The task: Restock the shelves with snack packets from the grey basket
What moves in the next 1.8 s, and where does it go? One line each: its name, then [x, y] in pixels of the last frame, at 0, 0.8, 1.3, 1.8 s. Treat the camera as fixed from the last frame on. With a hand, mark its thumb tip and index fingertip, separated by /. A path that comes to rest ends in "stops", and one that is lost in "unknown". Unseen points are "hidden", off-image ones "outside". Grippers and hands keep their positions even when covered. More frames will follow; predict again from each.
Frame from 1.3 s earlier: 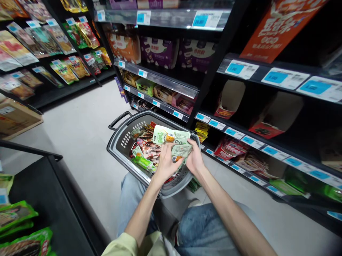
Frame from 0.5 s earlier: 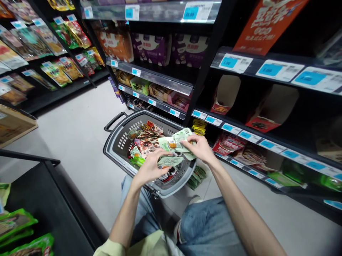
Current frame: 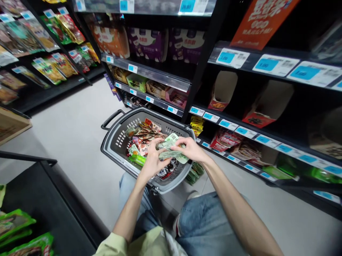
bunch of pale green snack packets: [172, 148] [166, 145] [196, 146] [232, 170]
left hand: [171, 158]/[170, 154] [167, 139]/[163, 131] [210, 146]/[194, 131] [229, 171]/[223, 161]
right hand: [170, 147]/[173, 151] [166, 148]/[171, 140] [194, 157]/[192, 139] [228, 171]/[229, 164]

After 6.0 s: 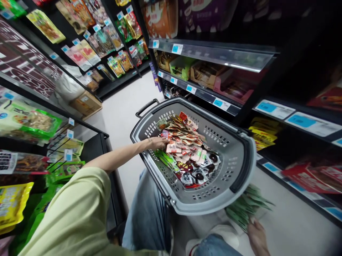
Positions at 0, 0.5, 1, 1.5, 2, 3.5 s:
small bunch of pale green snack packets: [164, 137] [162, 142] [160, 133] outside [309, 198] hidden
left hand: [158, 147]/[159, 150] [165, 150]/[170, 151] [159, 140]/[163, 143] outside [270, 202]/[265, 184] [209, 229]/[208, 238]

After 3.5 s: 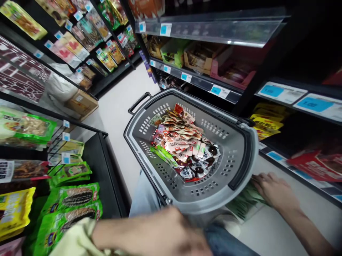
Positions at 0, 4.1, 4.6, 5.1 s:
display box of green snack packets: [246, 201] [258, 183] [285, 155] [288, 142]
left hand: [203, 233]/[202, 242] [237, 182]/[238, 178] [219, 223]/[222, 223] [188, 237]/[195, 242]
right hand: [254, 182]/[254, 182] [265, 196]/[258, 199] [291, 169]/[284, 171] [297, 139]/[284, 136]

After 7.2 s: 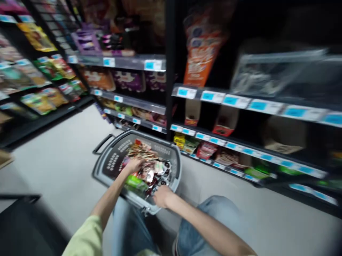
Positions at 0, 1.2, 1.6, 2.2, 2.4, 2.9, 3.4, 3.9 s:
bunch of red and white snack packets: [148, 169] [148, 179] [145, 159] [155, 160] [154, 161] [155, 163] [151, 158] [153, 157]
right hand: [154, 202]/[156, 203] [156, 202]/[159, 199] [160, 178]/[160, 162] [160, 162]/[161, 155] [160, 163]/[161, 157] [161, 160]/[161, 151] [155, 166]/[159, 158] [160, 160]/[162, 152]

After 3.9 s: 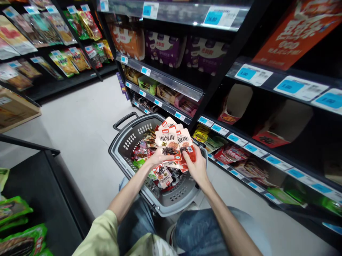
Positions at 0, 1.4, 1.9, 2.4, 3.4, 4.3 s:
bunch of red and white snack packets: [175, 145] [182, 149] [189, 151] [202, 151] [189, 153] [182, 151]
left hand: [176, 159]/[176, 148] [178, 166]/[184, 152] [180, 165]/[183, 150] [185, 166]/[188, 146] [179, 152]/[171, 142] unknown
right hand: [186, 151]/[188, 143] [172, 162]/[188, 141] unknown

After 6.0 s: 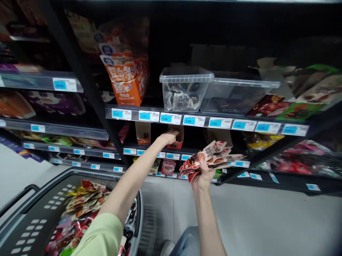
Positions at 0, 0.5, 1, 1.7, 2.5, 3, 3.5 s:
bunch of red and white snack packets: [208, 159] [205, 154] [206, 154] [205, 154] [266, 197] [202, 204] [174, 206]
red cardboard display box: [175, 137] [173, 139] [171, 137] [171, 137] [188, 163] [173, 207] [166, 207]
left hand: [175, 139]/[179, 139] [173, 147]/[177, 141] [170, 136]/[173, 135] [159, 141]/[166, 136] [177, 189]/[190, 184] [178, 238]/[182, 231] [170, 238]/[174, 234]
right hand: [200, 159]/[211, 153] [199, 153]/[207, 148] [200, 152]/[204, 149] [202, 152]/[201, 149] [268, 197]/[270, 187] unknown

